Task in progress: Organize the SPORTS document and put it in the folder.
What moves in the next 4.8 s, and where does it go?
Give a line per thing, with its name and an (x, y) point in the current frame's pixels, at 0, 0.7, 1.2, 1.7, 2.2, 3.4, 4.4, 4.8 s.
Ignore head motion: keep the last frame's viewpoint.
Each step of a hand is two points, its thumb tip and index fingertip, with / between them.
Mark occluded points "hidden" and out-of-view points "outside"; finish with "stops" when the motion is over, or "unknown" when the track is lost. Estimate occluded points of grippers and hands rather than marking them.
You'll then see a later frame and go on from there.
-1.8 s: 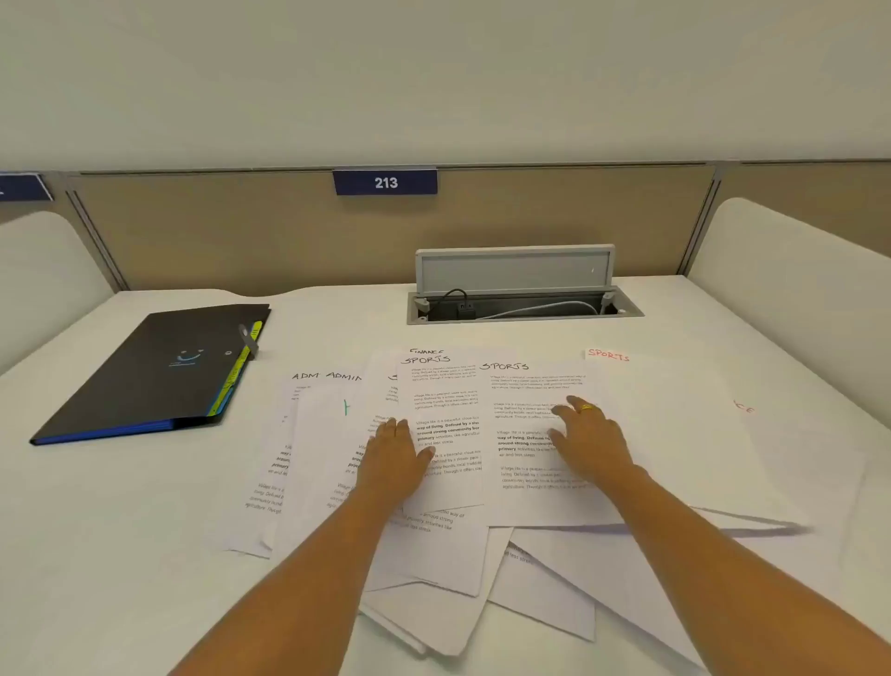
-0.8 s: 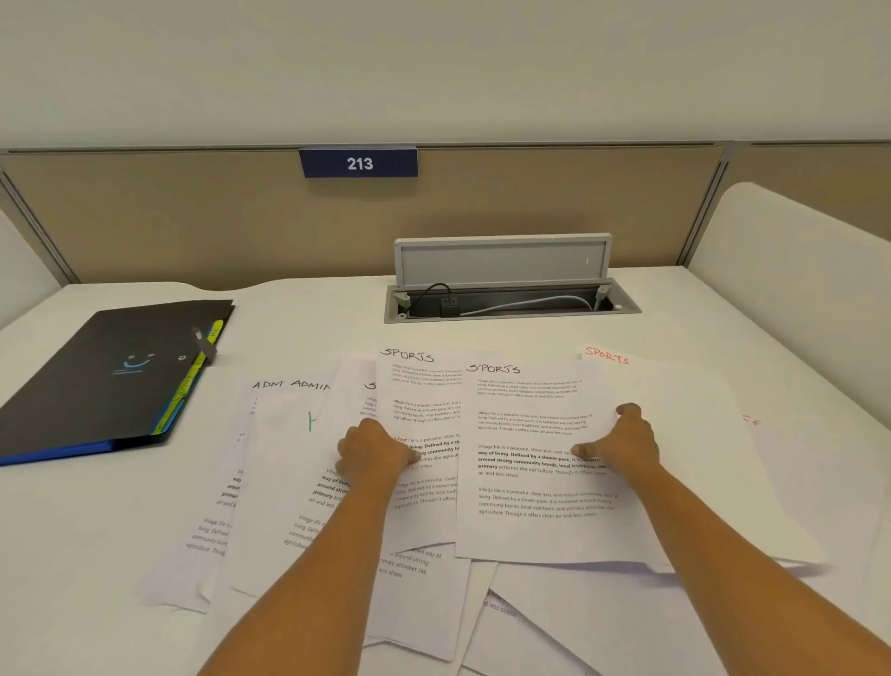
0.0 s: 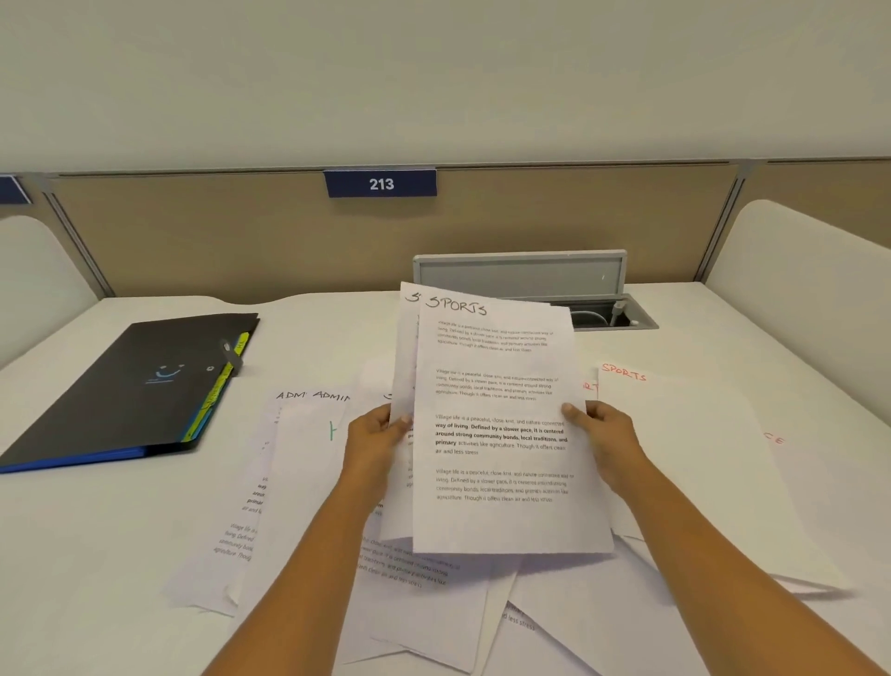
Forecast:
SPORTS printed sheets: (501, 421) (534, 433) (544, 439) (501, 442) (462, 458) (523, 430) (480, 377) (476, 370)
left hand: (412, 418)/(420, 405) (390, 441)/(360, 424) (388, 463)/(347, 438) (365, 420)/(369, 416) (376, 426)/(379, 436) (424, 379)/(426, 401) (439, 389)/(428, 358) (425, 380)/(421, 359)
right hand: (559, 407)/(564, 411) (590, 415)/(599, 409) (602, 424)/(611, 413) (563, 422)/(560, 413) (528, 440)/(529, 431) (580, 433)/(579, 417) (516, 395)/(528, 367) (511, 391)/(521, 369)

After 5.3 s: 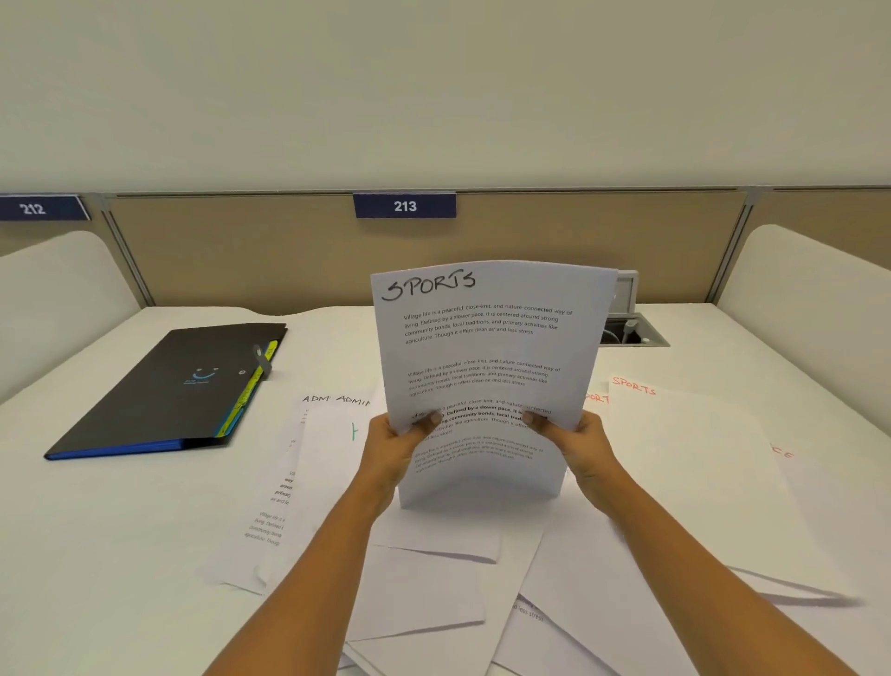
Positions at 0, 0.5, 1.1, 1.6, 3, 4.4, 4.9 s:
SPORTS printed sheets: (487, 383) (456, 412) (389, 429) (332, 417) (341, 398) (319, 385) (328, 405)
black expanding folder with smiley: (175, 387) (175, 387) (175, 387) (175, 387) (154, 428) (155, 436) (155, 436)
left hand: (441, 414)/(439, 399) (395, 416)/(390, 403) (292, 442)/(287, 429) (184, 407)/(187, 402) (247, 412)/(237, 402) (216, 446)/(191, 427) (216, 439)/(207, 430)
right hand: (522, 415)/(525, 398) (505, 396)/(500, 392) (428, 412)/(428, 407) (365, 405)/(369, 402) (373, 388)/(376, 385) (349, 375)/(354, 370) (360, 387)/(364, 387)

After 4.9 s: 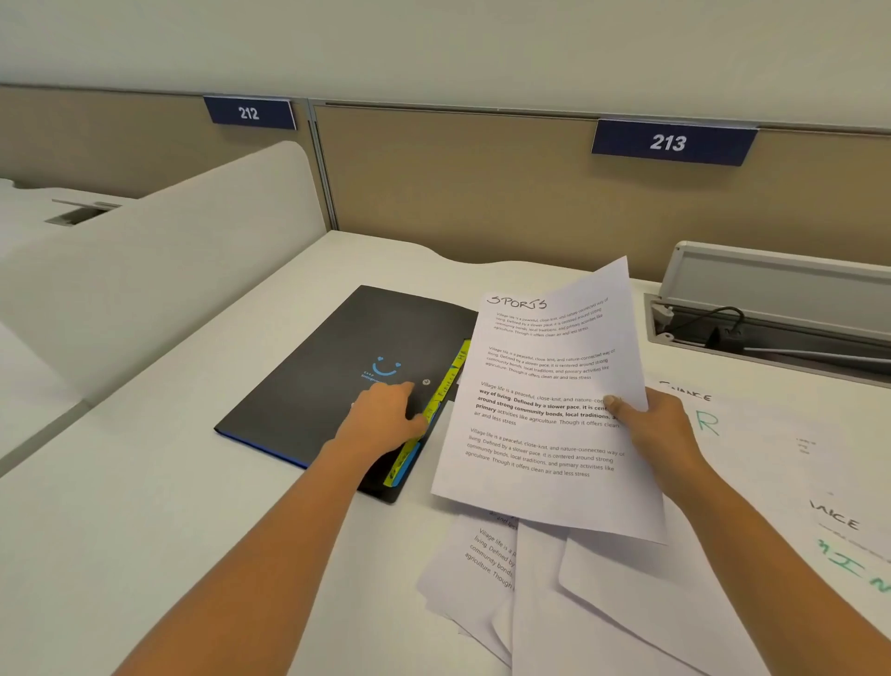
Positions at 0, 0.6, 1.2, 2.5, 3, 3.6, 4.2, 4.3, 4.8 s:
SPORTS printed sheets: (554, 404) (565, 406) (588, 419) (579, 410) (582, 408) (576, 401) (564, 394) (562, 400) (561, 451)
left hand: (422, 412)/(409, 396) (402, 400)/(419, 393) (375, 388)/(411, 351) (380, 423)/(416, 411) (405, 450)/(400, 384) (369, 439)/(396, 389) (360, 421)/(391, 400) (358, 419)/(387, 391) (367, 414)/(402, 385)
right hand: (606, 394)/(604, 392) (615, 402)/(614, 401) (633, 414)/(635, 406) (626, 408)/(626, 399) (632, 408)/(629, 399) (628, 402)/(628, 393) (614, 397)/(616, 386) (612, 401)/(613, 387) (614, 438)/(618, 429)

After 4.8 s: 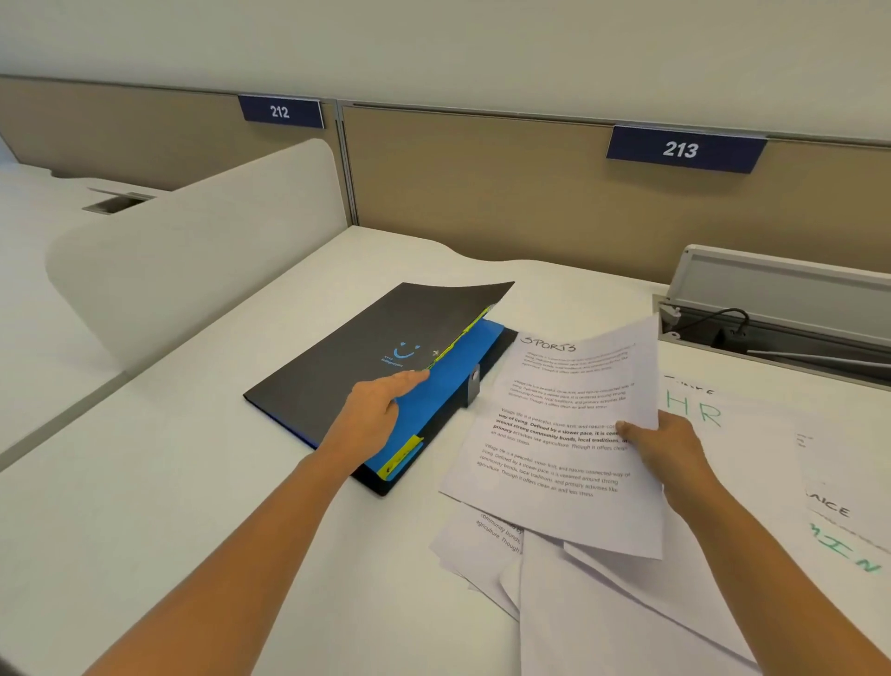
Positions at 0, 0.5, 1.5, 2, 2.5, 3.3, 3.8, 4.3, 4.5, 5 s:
SPORTS printed sheets: (568, 435) (563, 444) (549, 445) (549, 445) (558, 453) (584, 377) (486, 399) (469, 407) (467, 409) (437, 410)
left hand: (388, 391)/(421, 367) (404, 391)/(427, 355) (407, 393)/(428, 363) (412, 399)/(430, 365) (411, 401)/(430, 368) (399, 390)/(410, 351) (365, 361)/(394, 324) (366, 367)/(395, 332) (364, 370)/(393, 337) (360, 371)/(390, 338)
right hand: (619, 422)/(623, 415) (603, 438)/(625, 424) (466, 479)/(424, 470) (600, 439)/(649, 416) (589, 447)/(653, 438) (668, 361)/(685, 352) (578, 376)/(586, 366) (558, 380)/(566, 353) (556, 386)/(561, 364) (508, 378)/(521, 378)

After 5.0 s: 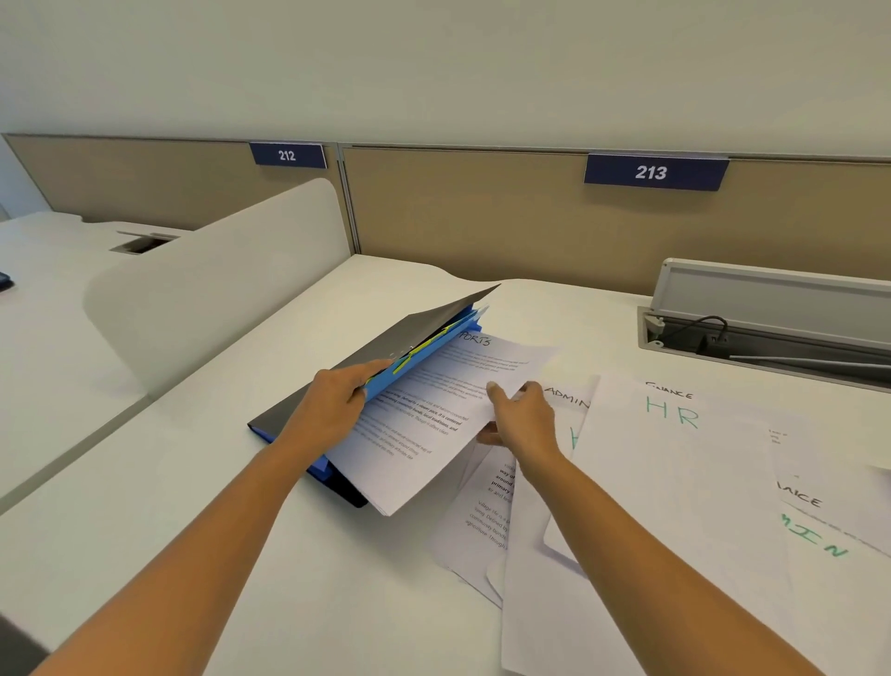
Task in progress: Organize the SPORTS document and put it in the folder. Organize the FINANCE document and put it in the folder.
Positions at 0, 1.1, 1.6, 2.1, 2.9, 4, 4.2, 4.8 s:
SPORTS printed sheets: (425, 415) (416, 406) (414, 408) (411, 403) (422, 405) hidden hidden hidden
left hand: (356, 383)/(383, 353) (363, 392)/(384, 359) (360, 391)/(380, 358) (368, 395)/(386, 362) (380, 401)/(391, 361) (404, 427)/(411, 382) (400, 428)/(412, 393) (546, 465)/(541, 446)
right hand: (490, 385)/(504, 386) (403, 447)/(394, 429) (420, 440)/(403, 431) (419, 424)/(390, 413) (426, 417)/(462, 393) (468, 429)/(471, 387) (482, 431)/(477, 399) (652, 485)/(656, 462)

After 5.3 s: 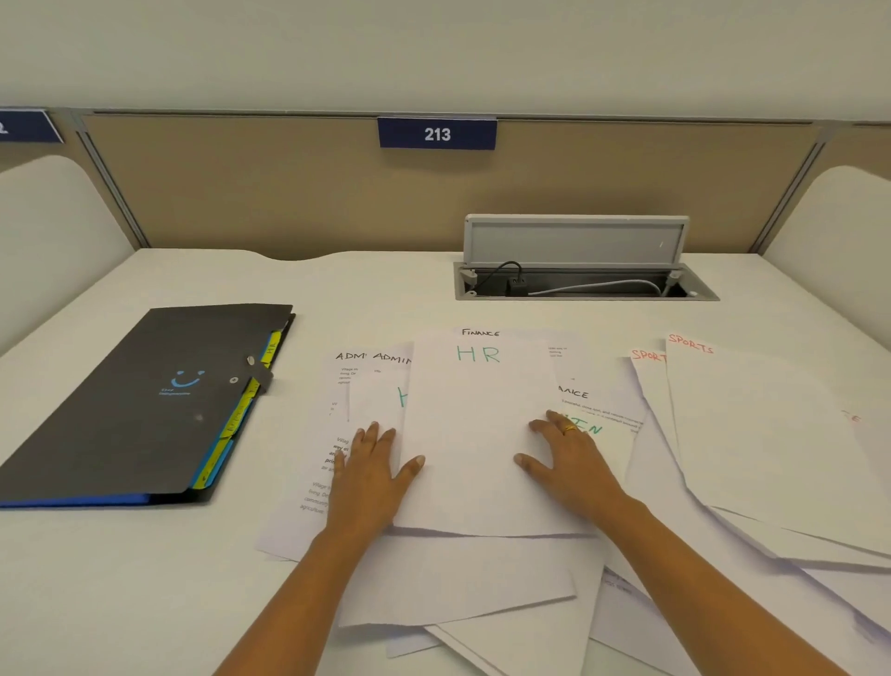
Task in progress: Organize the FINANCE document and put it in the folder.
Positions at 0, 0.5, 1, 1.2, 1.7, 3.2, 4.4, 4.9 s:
sheet with green HR heading: (487, 435) (462, 442) (433, 437) (434, 439) (387, 440) (306, 479) stops
second sheet with green HR heading: (445, 544) (432, 551) (411, 545) (417, 552) (405, 556) (338, 577) hidden hidden
sheet with green ADMIN heading: (564, 516) (564, 516) (549, 518) (551, 518) (537, 507) (465, 506) (459, 507) (456, 501)
FINANCE printed sheet: (592, 410) (592, 410) (592, 410) (592, 410) (592, 410) (592, 410) (558, 472) (560, 472)
left hand: (416, 451)/(388, 422) (409, 443)/(364, 419) (479, 440)/(423, 394) (519, 479)/(476, 421) (466, 470)/(431, 427) (500, 461)/(458, 406) (510, 424)/(482, 390) (525, 402)/(503, 371)
right hand: (517, 450)/(529, 418) (496, 455)/(510, 422) (533, 435)/(539, 407) (541, 447)/(564, 412) (533, 434)/(555, 395) (537, 388)/(537, 370) (532, 409)/(555, 365) (538, 403)/(548, 375)

